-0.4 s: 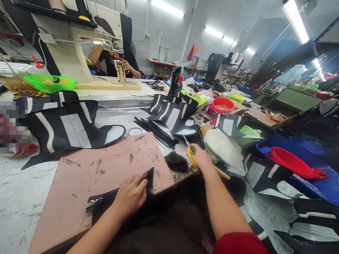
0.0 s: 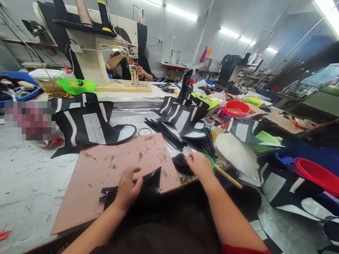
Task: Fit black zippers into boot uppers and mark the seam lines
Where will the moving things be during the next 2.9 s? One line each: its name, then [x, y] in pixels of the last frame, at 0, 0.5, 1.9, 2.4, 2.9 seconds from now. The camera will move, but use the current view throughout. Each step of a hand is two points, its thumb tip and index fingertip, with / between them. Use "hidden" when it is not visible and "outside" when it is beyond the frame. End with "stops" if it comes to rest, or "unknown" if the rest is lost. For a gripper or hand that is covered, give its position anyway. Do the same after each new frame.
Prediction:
black leather boot upper with zipper: [143, 190] [132, 206] [127, 174] [128, 173] [129, 177]
scissors with yellow and green handles: [204, 157] [199, 163] stops
left hand: [140, 174]/[141, 170] [105, 223]/[98, 218] [119, 217]/[130, 203] [126, 217]/[134, 207] [110, 183]/[119, 182]
right hand: [185, 161]/[188, 162] [151, 201]/[155, 194] unknown

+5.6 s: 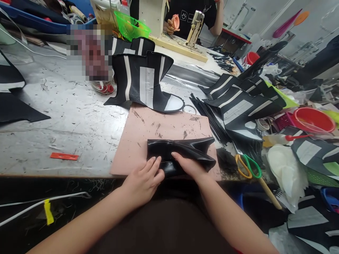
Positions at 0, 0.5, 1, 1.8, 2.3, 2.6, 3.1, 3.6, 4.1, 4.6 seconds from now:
black leather boot upper with zipper: [177, 152] [177, 152] [178, 151] [179, 150] [178, 148] [178, 149] [176, 147] [176, 147] [178, 144] [190, 186]
left hand: [157, 179]/[160, 172] [161, 180]/[164, 169] [170, 180]/[176, 165] [176, 178]/[179, 164] [180, 179]/[185, 160] [185, 178]/[187, 159] [184, 179]/[186, 162] [192, 179]/[194, 158] [196, 155]/[193, 151] [191, 177]/[197, 165]

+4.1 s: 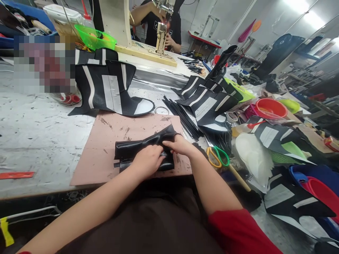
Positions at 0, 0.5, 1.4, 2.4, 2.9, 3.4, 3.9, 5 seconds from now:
black leather boot upper with zipper: [146, 148] [152, 188] [153, 193] [153, 193] [154, 193] [152, 189] [138, 155] [139, 150]
left hand: [163, 156]/[162, 153] [155, 178]/[162, 166] [153, 188]/[151, 188] [160, 183]/[154, 185] [158, 178]/[158, 183] [153, 167]/[150, 178] [148, 180]/[152, 168] [151, 179]/[151, 163]
right hand: [163, 143]/[164, 144] [169, 165]/[163, 160] [161, 175]/[156, 170] [162, 176]/[157, 169] [163, 177]/[159, 170] [169, 185]/[165, 176] [164, 153]/[164, 153] [157, 146]/[158, 146]

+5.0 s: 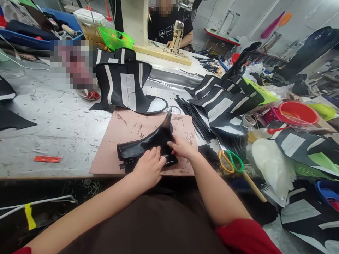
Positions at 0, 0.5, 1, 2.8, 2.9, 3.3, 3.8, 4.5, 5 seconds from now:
black leather boot upper with zipper: [150, 145] [148, 147] [148, 146] [147, 158] [146, 158] [156, 165] [158, 163] [153, 162] [152, 163]
white marking pen with yellow band: hidden hidden hidden hidden hidden hidden hidden [170, 164] [165, 171]
left hand: [161, 175]/[161, 159] [171, 179]/[164, 156] [172, 177]/[166, 154] [125, 156]/[116, 148] [121, 157]/[116, 152] [137, 169]/[137, 164] [137, 164]/[138, 163] [143, 170]/[146, 165] [142, 170]/[144, 168]
right hand: [167, 143]/[168, 143] [168, 142]/[170, 142] [170, 138]/[177, 138] [169, 155]/[167, 151] [168, 157]/[165, 149] [181, 154]/[181, 147] [195, 125]/[195, 127] [162, 164]/[157, 168] [158, 170]/[156, 175]

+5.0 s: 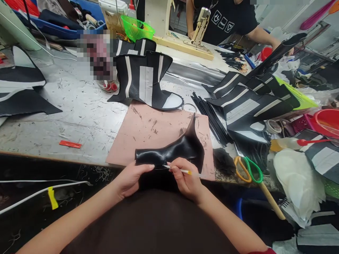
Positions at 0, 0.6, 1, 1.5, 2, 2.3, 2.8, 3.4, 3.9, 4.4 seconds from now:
white marking pen with yellow band: [180, 170] [183, 174] [183, 174] [183, 175] [184, 176] [184, 171] [185, 169] [185, 171] [186, 171] [195, 171]
right hand: [173, 168]/[170, 173] [172, 170]/[168, 174] [172, 169]/[168, 174] [172, 171]/[169, 177] [172, 172]/[169, 177] [177, 168]/[173, 172] [178, 165]/[174, 169] [177, 166]/[174, 172] [178, 168]/[176, 175] [188, 167]/[184, 171]

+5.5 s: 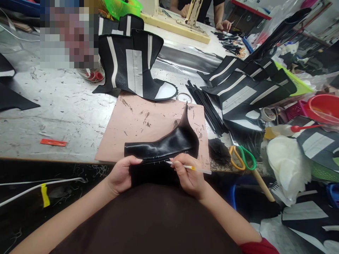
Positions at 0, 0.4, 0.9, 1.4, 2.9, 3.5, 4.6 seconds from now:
white marking pen with yellow band: [187, 167] [194, 166] [192, 166] [200, 165] [202, 164] stops
left hand: [141, 161]/[152, 160] [141, 161]/[152, 160] [142, 161]/[153, 161] [141, 154]/[152, 154] [128, 142]/[148, 149] stops
right hand: [176, 162]/[172, 168] [183, 161]/[179, 166] [181, 161]/[176, 166] [188, 160]/[182, 163] [192, 158]/[186, 161] stops

